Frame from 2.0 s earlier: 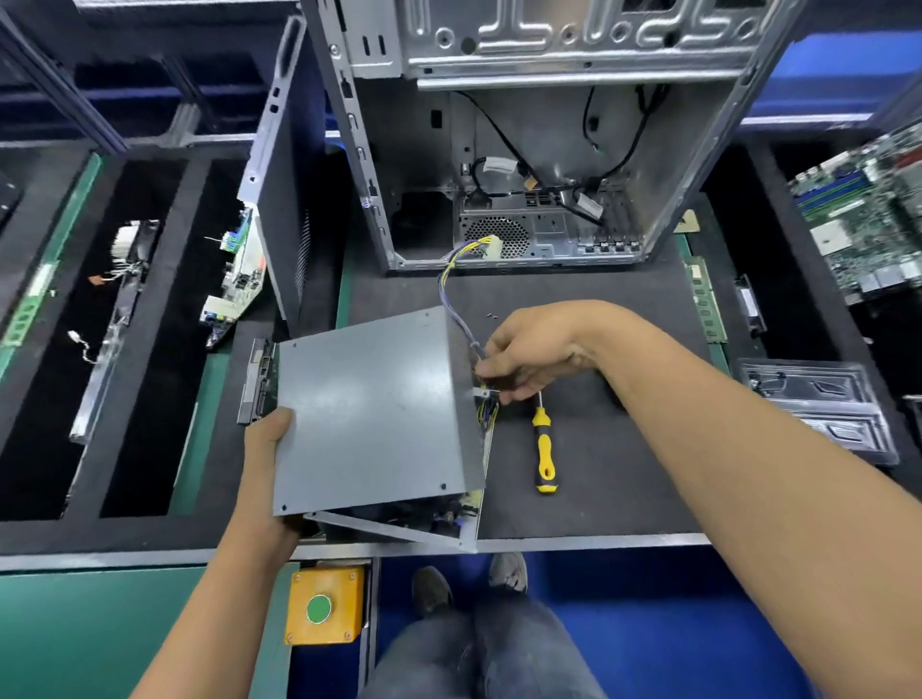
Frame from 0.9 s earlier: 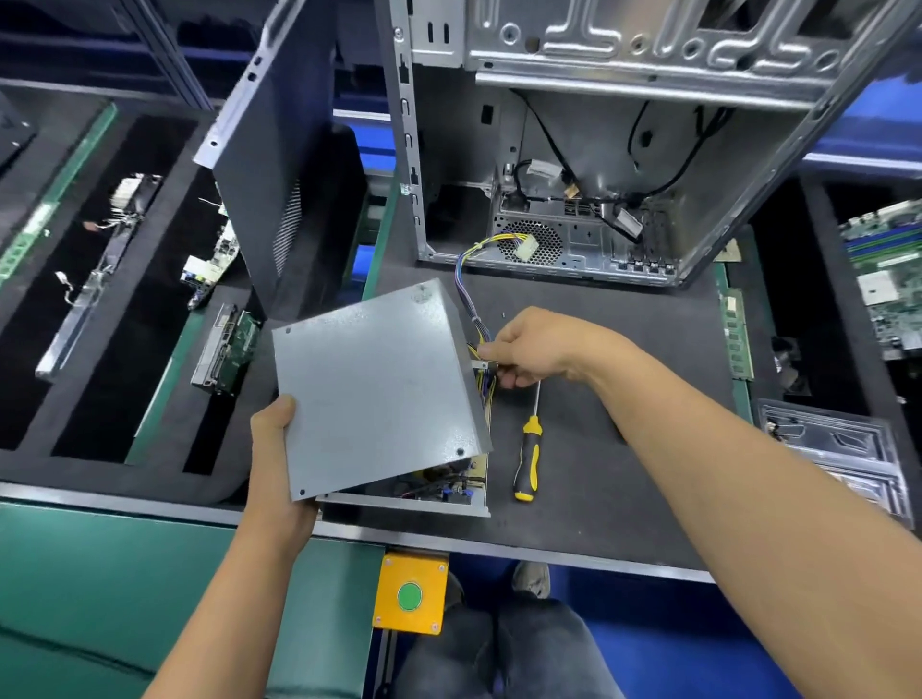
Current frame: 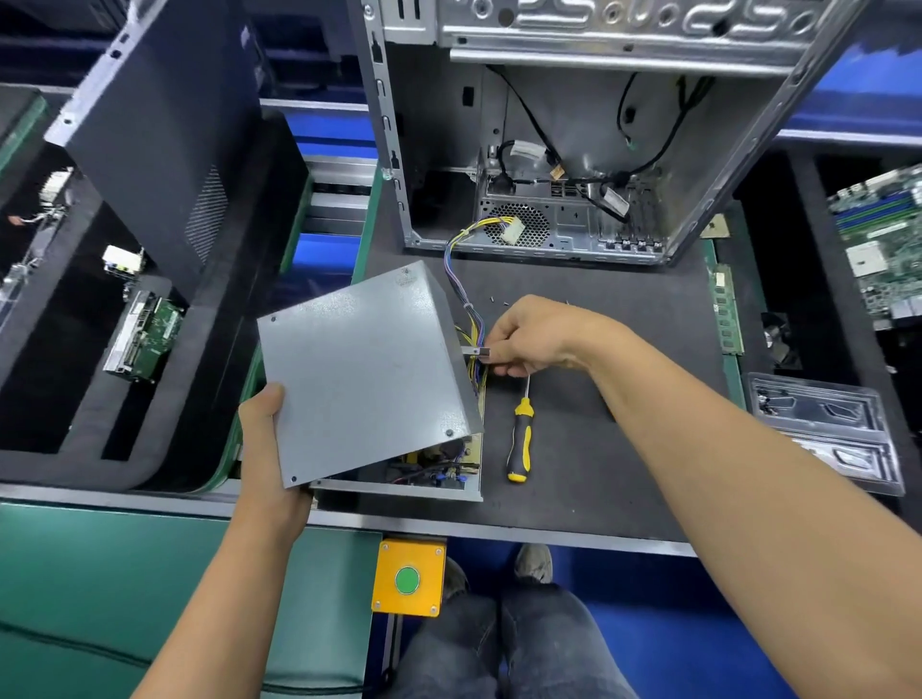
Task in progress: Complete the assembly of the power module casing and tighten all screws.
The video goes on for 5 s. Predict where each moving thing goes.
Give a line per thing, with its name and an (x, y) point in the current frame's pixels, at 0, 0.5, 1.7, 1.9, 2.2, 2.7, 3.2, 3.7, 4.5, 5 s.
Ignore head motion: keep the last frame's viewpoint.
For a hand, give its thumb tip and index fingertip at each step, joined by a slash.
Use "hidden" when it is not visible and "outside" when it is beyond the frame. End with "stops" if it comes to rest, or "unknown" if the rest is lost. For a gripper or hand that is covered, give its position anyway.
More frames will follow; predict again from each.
gray metal power supply cover: (366, 375) (399, 376) (414, 377) (424, 361) (451, 378) (443, 391) (440, 396) (444, 416) (443, 416) (443, 428)
power supply base with circuit board and cables: (422, 470) (454, 469) (460, 486) (460, 486) (460, 486) (460, 486) (460, 486) (453, 504) hidden hidden
yellow and black screwdriver: (521, 428) (521, 428) (521, 428) (521, 428) (521, 428) (521, 428) (521, 428) (521, 428) (521, 428) (588, 427)
left hand: (283, 385)/(326, 373) (320, 387)/(358, 376) (336, 385)/(366, 378) (333, 358)/(369, 371) (359, 365)/(392, 396) (349, 370)/(371, 384) (352, 380)/(378, 385) (366, 395)/(372, 441) (355, 387)/(382, 430) (354, 394)/(382, 443)
right hand: (481, 357)/(485, 363) (522, 350)/(511, 354) (509, 256)/(497, 301) (500, 277)/(492, 293) (512, 307)/(508, 331) (504, 315)/(501, 337) (494, 319)/(497, 341) (492, 338)/(519, 388) (495, 340)/(504, 387) (551, 381)/(556, 384)

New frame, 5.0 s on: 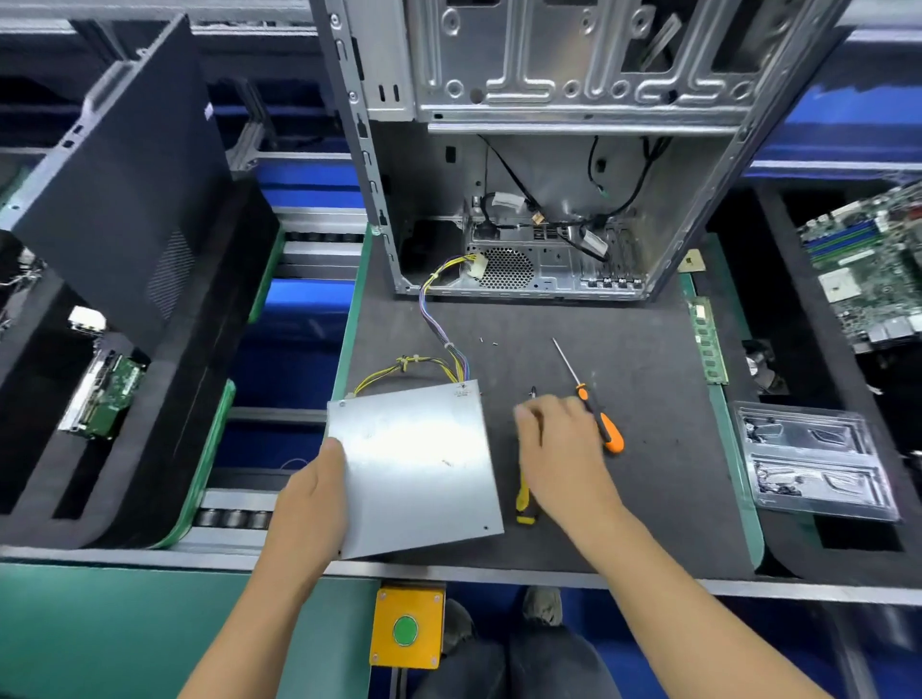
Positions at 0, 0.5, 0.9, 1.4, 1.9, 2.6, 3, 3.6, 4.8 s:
gray metal power supply cover: (413, 468) (412, 473) (412, 474) (421, 467) (447, 442) (443, 445) (451, 442) (473, 433) (476, 432)
yellow and black screwdriver: (526, 468) (578, 426) (614, 412) stops
orange and black screwdriver: (586, 398) (586, 398) (586, 398) (628, 354) (630, 347) stops
left hand: (324, 438)/(355, 485) (324, 435)/(350, 485) (323, 435)/(355, 478) (334, 426)/(368, 471) (363, 397)/(385, 449) (366, 405)/(384, 461) (376, 401)/(391, 457) (480, 471)/(421, 353) (523, 530)/(508, 365)
right hand: (517, 418)/(525, 420) (570, 447)/(570, 417) (499, 391)/(486, 383) (562, 357)/(554, 350) (501, 418)/(521, 380) (529, 410)/(511, 389) (521, 405)/(506, 397) (538, 415)/(531, 394) (598, 342)/(609, 396)

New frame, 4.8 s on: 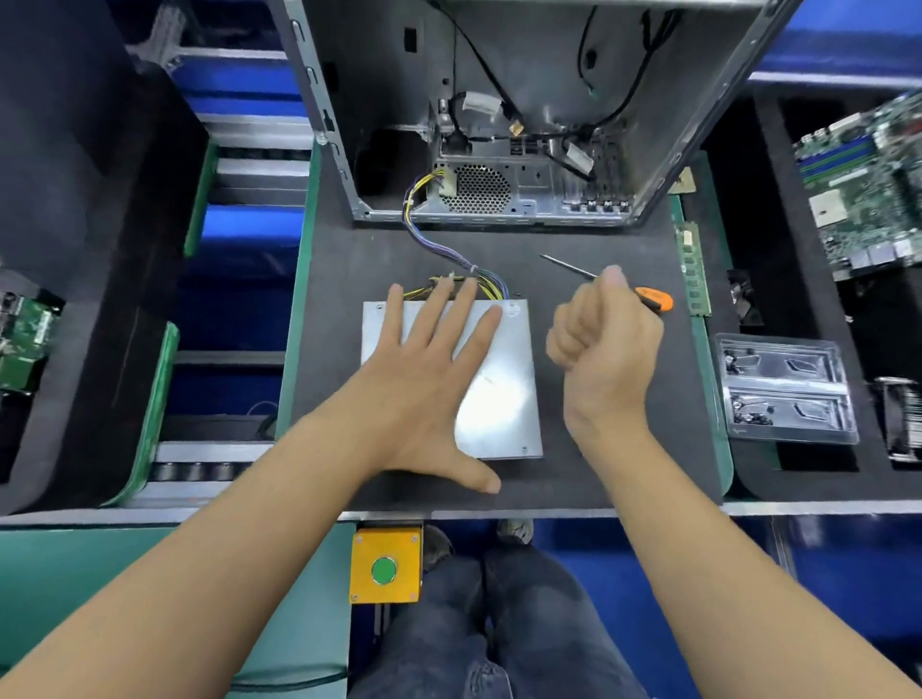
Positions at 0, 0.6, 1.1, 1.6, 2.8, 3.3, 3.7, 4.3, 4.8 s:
yellow and black screwdriver: (606, 355) (606, 355) (606, 355) (606, 355) hidden (645, 352) (658, 371) stops
small metal screw: hidden hidden hidden hidden (553, 316) (553, 316) (549, 319) (516, 300) (504, 303)
left hand: (502, 480)/(484, 303) (527, 469)/(483, 327) (522, 460)/(485, 330) (502, 462)/(490, 330) (512, 457)/(502, 332) (514, 455)/(500, 333) (519, 454)/(500, 335) (524, 461)/(498, 333) (527, 458)/(493, 332)
right hand: (589, 275)/(600, 337) (522, 342)/(520, 306) (525, 340)/(517, 308) (520, 339)/(518, 306) (603, 303)/(590, 344) (622, 331)/(613, 305) (550, 326)/(559, 321) (528, 300)/(516, 301) (522, 293)/(516, 301)

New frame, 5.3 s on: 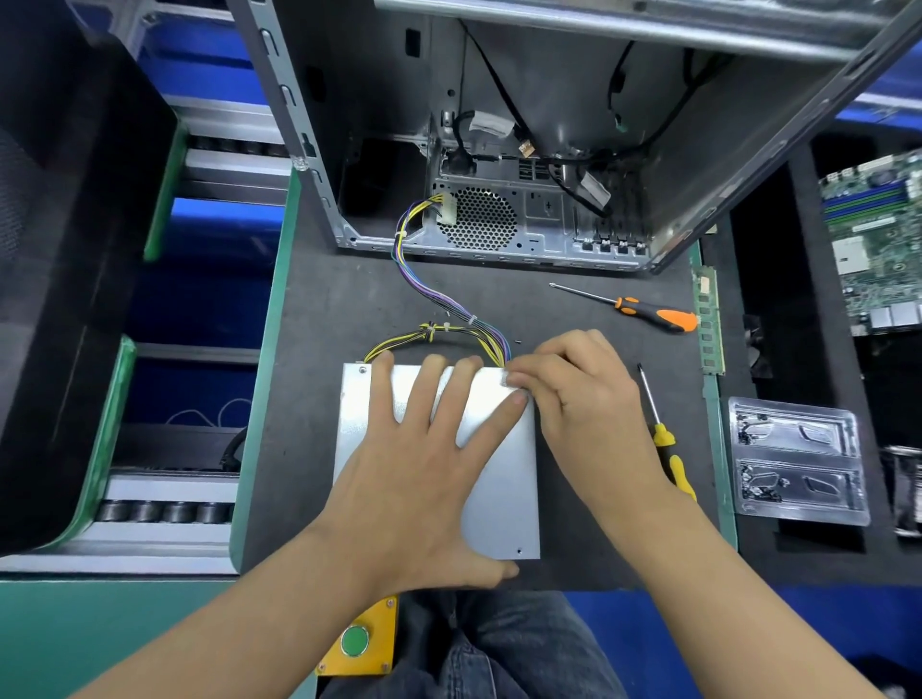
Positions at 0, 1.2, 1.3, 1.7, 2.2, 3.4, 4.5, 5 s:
gray metal power supply cover: (435, 461) (437, 460) (436, 459) (434, 459) (437, 461) (417, 434) (429, 404) (426, 415)
small metal screw: (507, 372) (515, 365) (515, 365) (510, 373) (551, 368) (598, 414) stops
left hand: (523, 560)/(495, 397) (525, 473)/(475, 370) (526, 472)/(475, 371) (527, 472)/(474, 375) (491, 592)/(476, 387) (431, 564)/(456, 369) (459, 555)/(501, 330) (455, 533)/(479, 358)
right hand: (530, 365)/(520, 366) (526, 370)/(518, 365) (528, 369)/(518, 363) (514, 374)/(514, 374) (555, 373)/(551, 373) (599, 412)/(594, 414) (594, 410)/(591, 412) (589, 407)/(589, 411)

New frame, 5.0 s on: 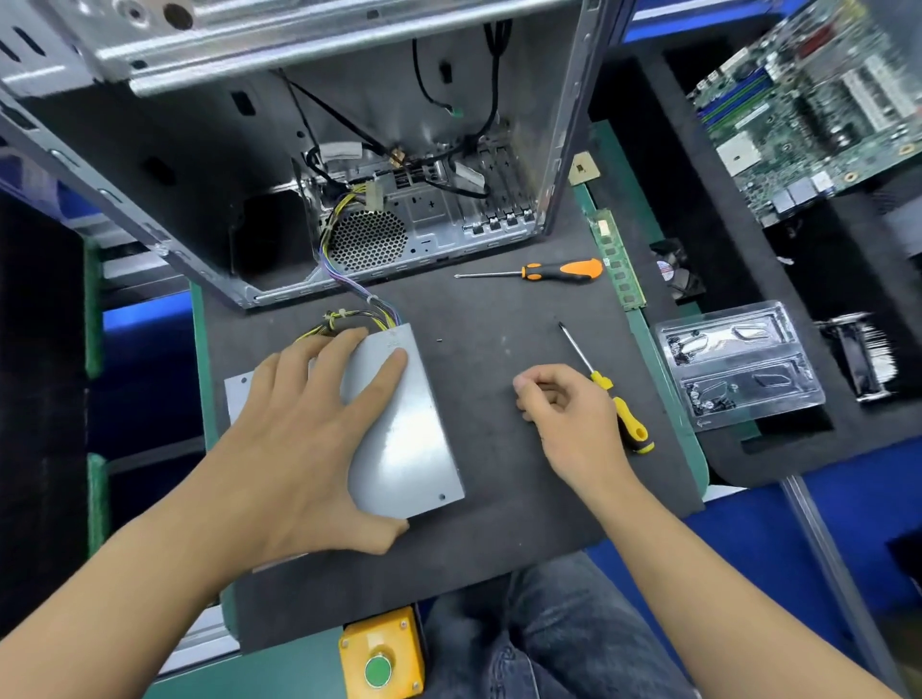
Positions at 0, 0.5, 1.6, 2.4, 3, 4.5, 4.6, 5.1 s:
gray metal power supply cover: (343, 440) (349, 443) (349, 438) (339, 436) (336, 442) (358, 463) (356, 461) (352, 455)
left hand: (397, 540)/(386, 369) (407, 532)/(399, 364) (489, 515)/(442, 351) (254, 439)/(273, 401) (250, 436)/(268, 394) (280, 450)/(286, 425) (277, 441)/(287, 421) (349, 452)/(246, 386)
right hand: (519, 378)/(518, 382) (516, 380)/(515, 383) (514, 384)/(511, 389) (396, 396)/(387, 347) (406, 378)/(380, 351) (419, 390)/(409, 382) (419, 394)/(410, 388) (409, 402)/(406, 386)

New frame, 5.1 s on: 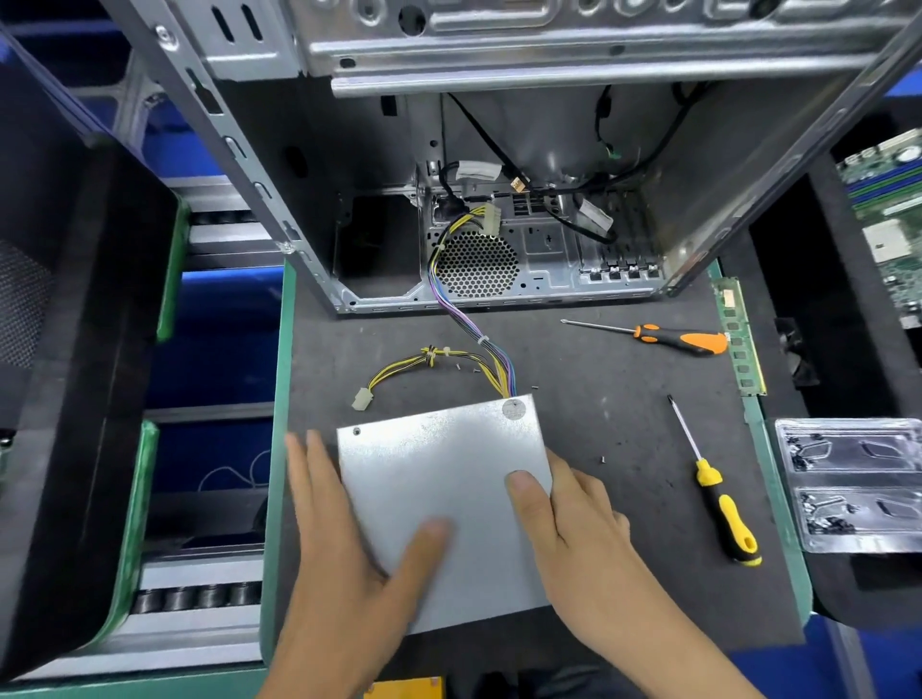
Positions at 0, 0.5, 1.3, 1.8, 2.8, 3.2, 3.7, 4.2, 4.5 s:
small metal screw: (602, 460) (602, 460) (602, 460) (604, 459) (557, 593) (556, 586) (586, 563) (554, 589) (552, 590)
left hand: (456, 517)/(351, 415) (482, 620)/(461, 442) (488, 598)/(476, 430) (545, 583)/(547, 457) (564, 587)/(555, 464) (563, 591)/(546, 462) (535, 627)/(498, 391) (538, 622)/(508, 389) (541, 622)/(510, 388)
right hand: (519, 468)/(504, 439) (498, 477)/(524, 383) (508, 492)/(523, 400) (603, 475)/(613, 462) (573, 589)/(568, 583) (574, 586)/(568, 587) (592, 566)/(588, 578) (575, 590)/(572, 593) (565, 588)/(567, 592)

